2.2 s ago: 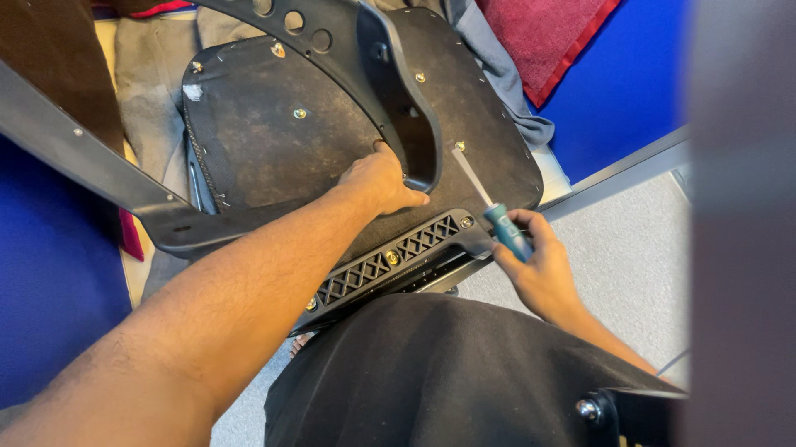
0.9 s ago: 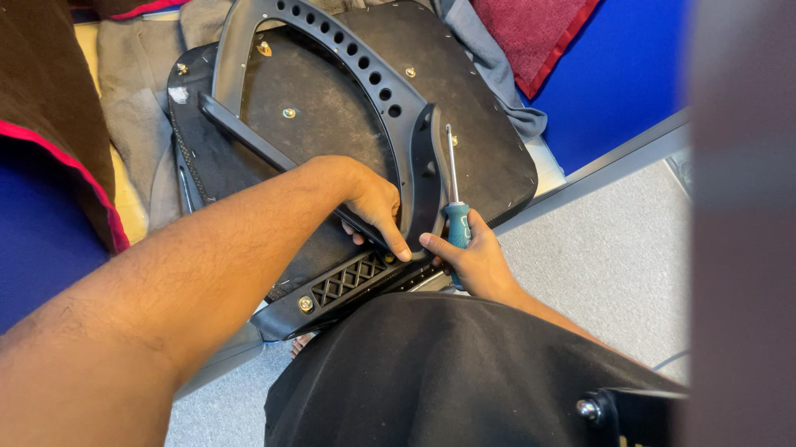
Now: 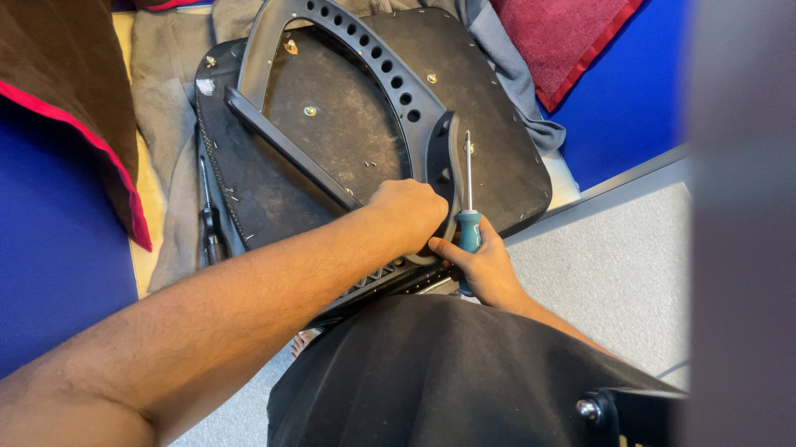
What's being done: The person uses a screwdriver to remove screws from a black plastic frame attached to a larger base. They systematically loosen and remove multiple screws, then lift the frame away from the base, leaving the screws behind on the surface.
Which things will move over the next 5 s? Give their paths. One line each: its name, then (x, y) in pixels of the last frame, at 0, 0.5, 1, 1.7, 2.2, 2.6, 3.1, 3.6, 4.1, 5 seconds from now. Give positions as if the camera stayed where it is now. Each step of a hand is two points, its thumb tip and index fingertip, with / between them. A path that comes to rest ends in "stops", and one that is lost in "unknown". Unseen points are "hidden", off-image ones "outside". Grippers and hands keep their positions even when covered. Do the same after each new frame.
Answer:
left hand: (415, 241)/(420, 223) (423, 250)/(414, 230) (423, 253)/(408, 228) (427, 250)/(411, 225) (416, 250)/(410, 228) (414, 250)/(407, 235) stops
right hand: (433, 243)/(450, 224) (436, 243)/(449, 229) (432, 246)/(446, 231) (433, 246)/(441, 234) stops

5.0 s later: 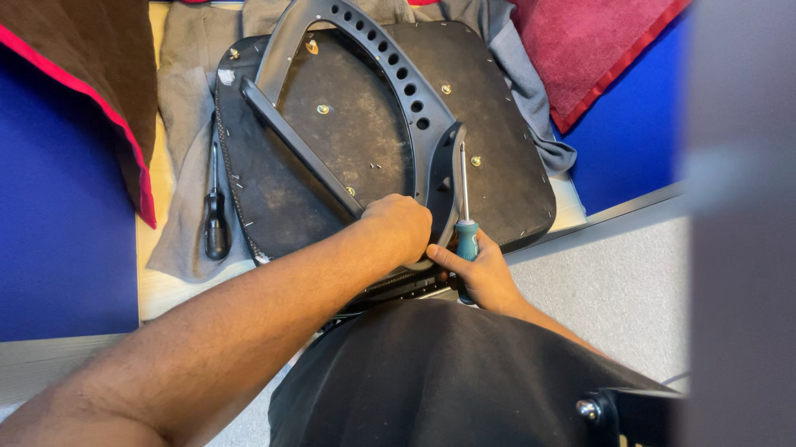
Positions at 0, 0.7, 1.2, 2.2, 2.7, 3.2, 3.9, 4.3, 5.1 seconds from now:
black plastic armrest frame: (424, 137) (427, 139) (425, 137) (410, 118) (417, 133) (425, 147) (402, 233) (389, 235) (364, 226)
teal-handled screwdriver: (466, 228) (468, 230) (468, 230) (453, 225) (450, 236) (473, 224) (439, 264) (413, 266) (534, 184)
left hand: (411, 253)/(405, 236) (386, 175)/(375, 156) (360, 145)/(358, 137) (261, 119)/(193, 88) (268, 95)/(205, 54) (278, 76)/(251, 42) (344, 85)/(349, 60) (375, 90)/(374, 53) (313, 132)/(309, 101)
right hand: (433, 251)/(444, 245) (432, 252)/(445, 251) (433, 252)/(445, 245) (419, 251)/(430, 235) (421, 261)/(429, 239) (438, 244)/(450, 207) (426, 278)/(429, 264) (406, 281)/(405, 262) (495, 192)/(514, 197)

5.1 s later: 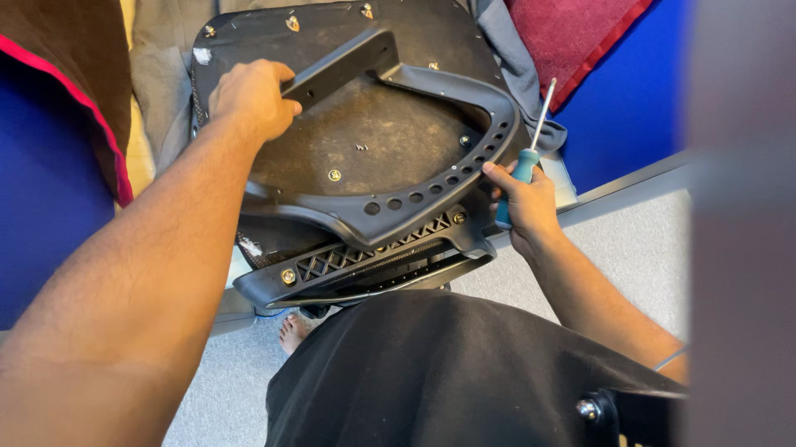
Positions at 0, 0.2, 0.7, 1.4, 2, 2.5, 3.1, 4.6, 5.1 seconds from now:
black plastic armrest frame: (356, 209) (327, 186) (328, 191) stops
teal-handled screwdriver: (529, 158) (516, 160) (499, 176) (489, 131) (465, 129) (453, 128) (457, 128) (471, 122) (446, 132)
small silver screw: (461, 181) (461, 181) (461, 181) (439, 189) (424, 194) stops
left hand: (298, 112)/(292, 79) (292, 74)/(286, 36) (394, 133)/(384, 105) (432, 176)/(432, 177) (420, 173)/(428, 176) stops
right hand: (488, 167)/(508, 172) (480, 167)/(493, 175) (483, 196)/(484, 178) (517, 108)/(538, 76) (480, 95)/(497, 40) (454, 110)/(505, 27) (457, 96)/(482, 42) (504, 66)/(507, 32) (446, 100)/(445, 56)

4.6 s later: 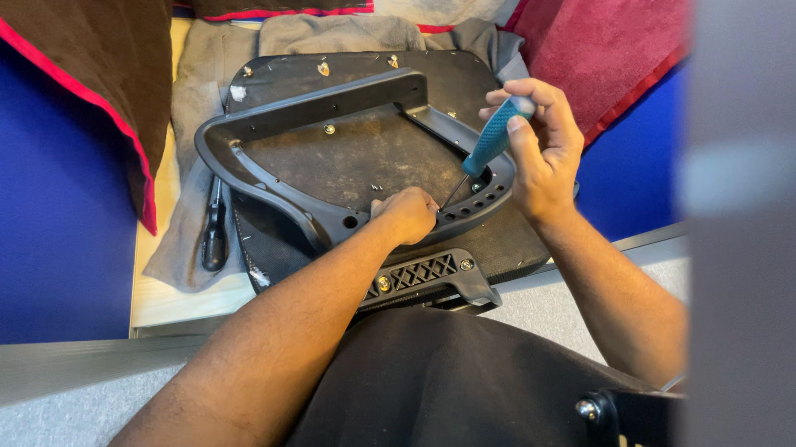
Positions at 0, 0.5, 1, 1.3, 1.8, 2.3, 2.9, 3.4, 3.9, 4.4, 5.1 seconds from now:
teal-handled screwdriver: (479, 159) (456, 165) (451, 165) (460, 163) (459, 156) (456, 158) (461, 158) (461, 158) (454, 156) (462, 155) (461, 156)
right hand: (508, 114)/(512, 87) (458, 139)/(460, 103) (452, 131)/(460, 103) (479, 119)/(472, 94) (465, 118)/(473, 91) (460, 112)/(467, 83) (479, 119)/(481, 80) (467, 123)/(483, 89) (458, 108)/(461, 78) (487, 102)/(477, 81) (484, 108)/(480, 77)

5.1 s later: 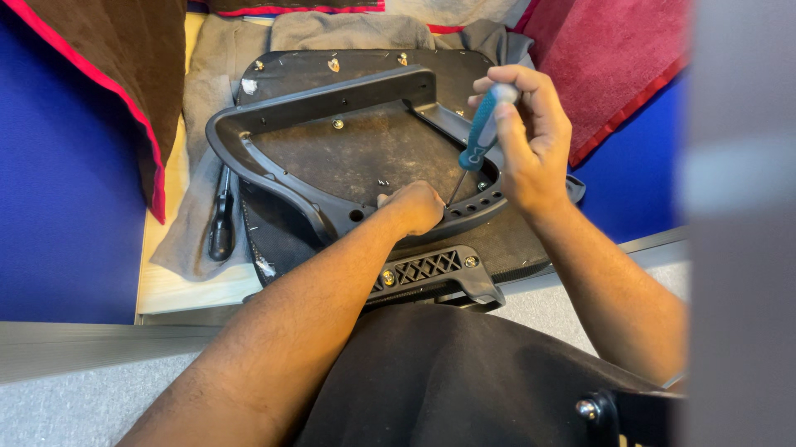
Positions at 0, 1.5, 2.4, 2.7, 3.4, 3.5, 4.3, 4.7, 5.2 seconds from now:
black plastic armrest frame: (343, 212) (342, 211) (340, 212) (342, 212) (342, 210) (342, 211) (346, 206) (338, 195) (338, 195)
teal-handled screwdriver: (474, 154) (475, 151) (472, 150) (472, 153) (480, 151) (477, 150) (503, 144) (506, 141) (492, 179)
small silver screw: (446, 206) (447, 207) (446, 206) (446, 207) (445, 207) (446, 206) (447, 198) (443, 190) hidden
left hand: (434, 206)/(442, 213) (437, 205)/(440, 214) (438, 205)/(441, 215) (439, 207)/(440, 218) (435, 207)/(440, 212) (434, 207)/(442, 210) (440, 200)/(445, 195) (447, 197)/(444, 197) (412, 167)/(396, 164)
right hand: (499, 105)/(496, 74) (499, 109)/(507, 72) (497, 107)/(500, 75) (483, 106)/(496, 71) (484, 118)/(513, 76) (489, 110)/(519, 62) (524, 114)/(574, 73) (537, 112)/(594, 77) (527, 150)/(556, 140)

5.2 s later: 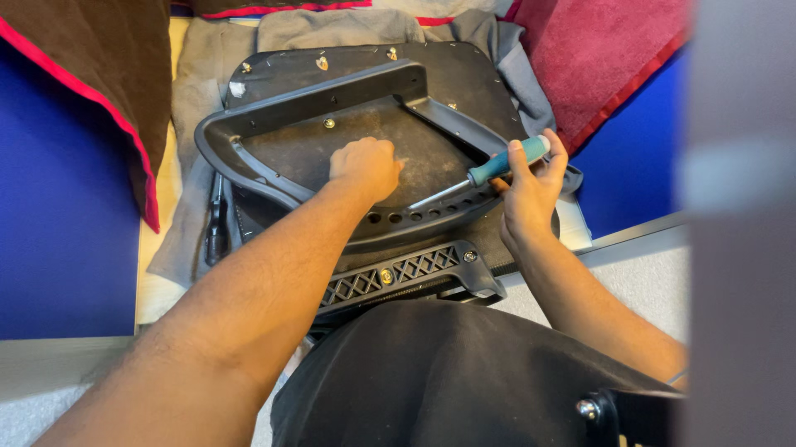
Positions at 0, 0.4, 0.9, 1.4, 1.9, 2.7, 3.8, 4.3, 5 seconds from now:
black plastic armrest frame: (311, 199) (311, 199) (311, 199) (325, 222) (386, 210) (373, 209) (278, 166) (292, 229) (299, 230)
teal-handled screwdriver: (483, 174) (480, 173) (484, 163) (485, 167) (486, 176) (475, 180) (474, 173) (477, 180) (466, 188)
left hand: (401, 165)/(385, 162) (386, 176)/(381, 163) (412, 204)/(402, 194) (444, 234)/(402, 199) (454, 231)/(407, 211) (443, 234)/(403, 220) (440, 230)/(411, 210) (443, 215)/(415, 220) (438, 240)/(416, 209)
right hand: (516, 143)/(545, 131) (513, 146)/(540, 132) (529, 140)/(546, 141) (526, 138)/(534, 145) (514, 144)/(534, 137) (501, 151)/(524, 141) (504, 140)/(523, 133) (507, 150)/(525, 141) (495, 159)/(519, 144)

